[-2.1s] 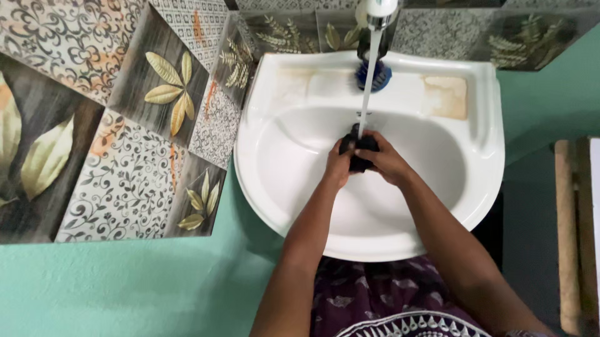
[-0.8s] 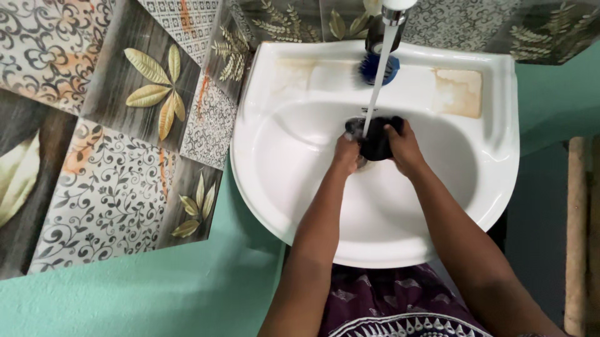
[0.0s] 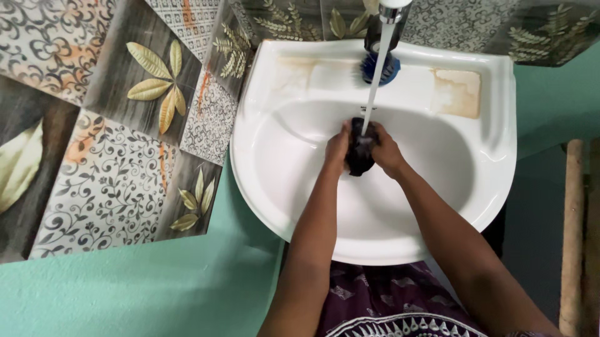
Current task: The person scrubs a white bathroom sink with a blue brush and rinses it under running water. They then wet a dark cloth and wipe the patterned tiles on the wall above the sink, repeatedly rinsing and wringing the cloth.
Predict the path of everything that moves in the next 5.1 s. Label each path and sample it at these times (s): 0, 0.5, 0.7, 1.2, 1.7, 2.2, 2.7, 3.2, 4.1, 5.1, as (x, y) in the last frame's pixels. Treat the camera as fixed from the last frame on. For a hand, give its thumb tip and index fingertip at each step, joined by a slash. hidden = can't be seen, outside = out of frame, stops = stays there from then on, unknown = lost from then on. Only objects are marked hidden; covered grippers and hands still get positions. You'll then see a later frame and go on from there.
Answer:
black cloth: (360, 148) (369, 156) (361, 147) (357, 151) (375, 135) (361, 153) (353, 160) (365, 140) (350, 149) (372, 160)
left hand: (347, 120)/(356, 135) (362, 130)/(364, 133) (347, 130)/(357, 133) (349, 126)/(348, 139) (379, 145)/(354, 121) (348, 127)/(358, 137) (347, 132)/(355, 142) (348, 118)/(365, 129) (338, 129)/(348, 134) (359, 130)/(361, 136)
right hand: (371, 143)/(365, 121) (379, 125)/(364, 137) (365, 131)/(365, 134) (369, 140)/(372, 136) (387, 125)/(372, 132) (363, 146)/(370, 143) (357, 162)/(361, 149) (379, 122)/(369, 125) (355, 136)/(359, 140) (369, 64)/(389, 29)

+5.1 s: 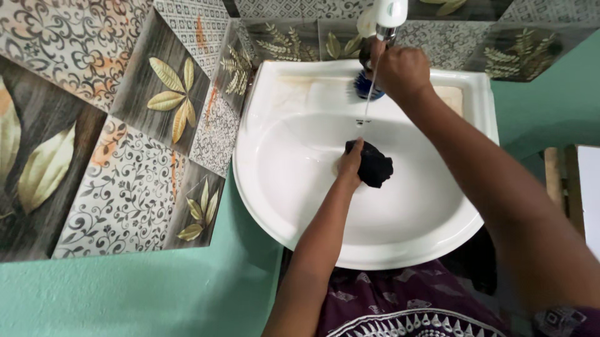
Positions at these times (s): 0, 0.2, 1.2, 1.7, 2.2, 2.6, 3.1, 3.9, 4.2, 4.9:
black cloth: (373, 165) (377, 165) (378, 152) (362, 145) (390, 168) (414, 146) (400, 151) (375, 160) (367, 189) (366, 189)
dark chrome tap knob: (370, 54) (372, 54) (388, 53) (388, 53) (388, 53) (388, 53) (388, 53) (388, 53) (375, 57) (379, 57)
left hand: (360, 137)/(362, 143) (361, 139)/(362, 145) (370, 130)/(376, 137) (354, 144)/(367, 146) (379, 145)/(381, 136) (430, 156)/(422, 130) (396, 120)/(397, 144) (384, 124)/(377, 147) (346, 132)/(348, 156) (340, 135)/(345, 157)
right hand: (368, 74)/(385, 42) (370, 73)/(388, 47) (401, 137)/(383, 149) (358, 146)/(368, 146) (398, 142)/(397, 130) (408, 140)/(401, 134) (390, 168)/(390, 173) (378, 202)/(360, 199) (375, 76)/(392, 53) (377, 78)/(395, 49)

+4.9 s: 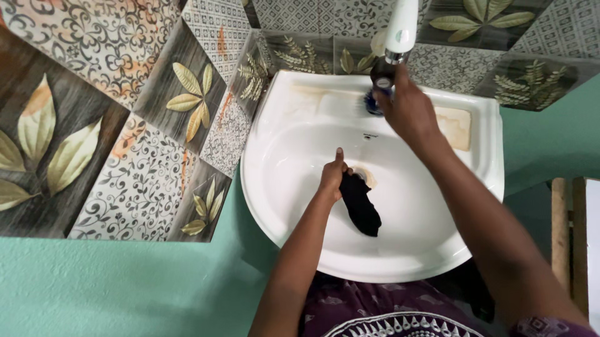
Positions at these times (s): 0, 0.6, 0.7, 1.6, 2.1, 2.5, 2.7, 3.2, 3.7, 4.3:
black cloth: (360, 203) (401, 187) (410, 190) (473, 162) outside (597, 5) outside outside outside outside
left hand: (339, 148)/(343, 170) (381, 178)/(377, 167) (385, 190)/(385, 174) (454, 162)/(476, 140) outside outside outside outside outside outside
right hand: (379, 97)/(399, 71) (410, 170)/(409, 174) (424, 173)/(428, 170) (491, 165)/(503, 144) outside outside outside outside (578, 2)/outside outside

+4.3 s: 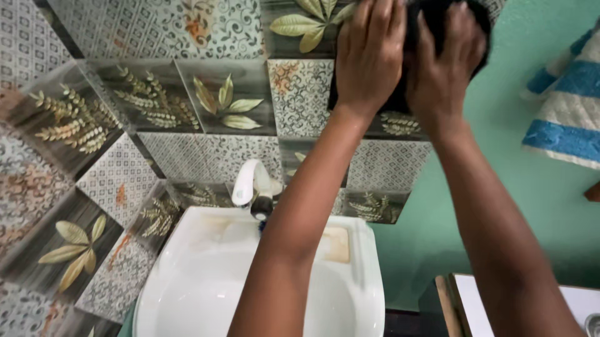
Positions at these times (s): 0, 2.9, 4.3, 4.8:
black cloth: (411, 51) (396, 34) hidden hidden
left hand: (390, 26)/outside (395, 14)/outside unknown
right hand: (414, 53)/(423, 17) (412, 10)/outside unknown

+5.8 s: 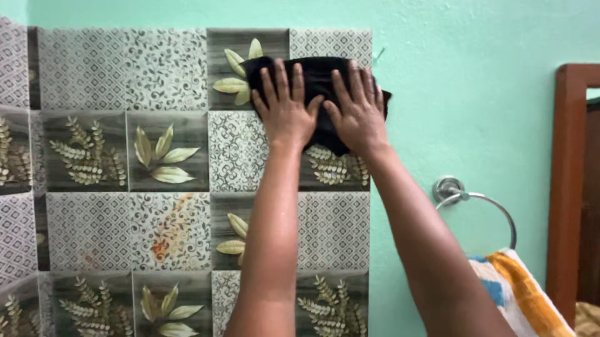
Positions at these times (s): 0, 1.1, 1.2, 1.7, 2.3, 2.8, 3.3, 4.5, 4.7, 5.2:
black cloth: (319, 101) (242, 177) (258, 186) (335, 210) (250, 176) (285, 239) (323, 182) (322, 162) (318, 196) outside
left hand: (322, 99)/(298, 65) (238, 180)/(210, 155) (256, 188)/(229, 162) (332, 214)/(324, 181) (246, 176)/(226, 143) (283, 241)/(264, 207) (322, 184)/(302, 150) (318, 161)/(299, 131) (313, 194)/(294, 165) outside/(279, 318)
right hand: (326, 107)/(336, 74) (248, 183)/(253, 148) (265, 191)/(270, 155) (337, 217)/(360, 188) (252, 181)/(267, 152) (286, 245)/(292, 211) (327, 189)/(341, 158) (326, 167)/(337, 137) (318, 201)/(330, 172) outside/(294, 323)

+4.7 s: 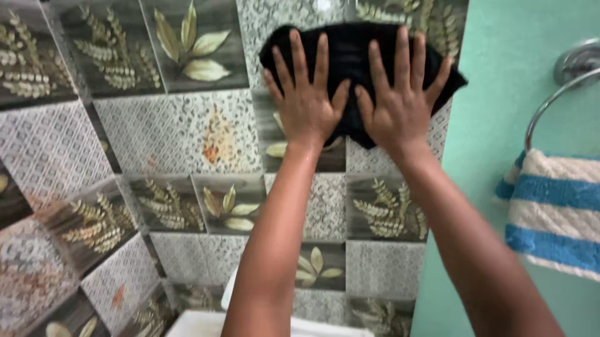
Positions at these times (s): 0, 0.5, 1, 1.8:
black cloth: (356, 80) (332, 232) (307, 135) (214, 8)
left hand: (349, 78)/(323, 36) (325, 242)/(314, 209) (302, 148)/(285, 97) (218, 20)/outside
right hand: (357, 87)/(374, 44) (331, 241)/(329, 214) (306, 148)/(311, 109) (208, 15)/outside

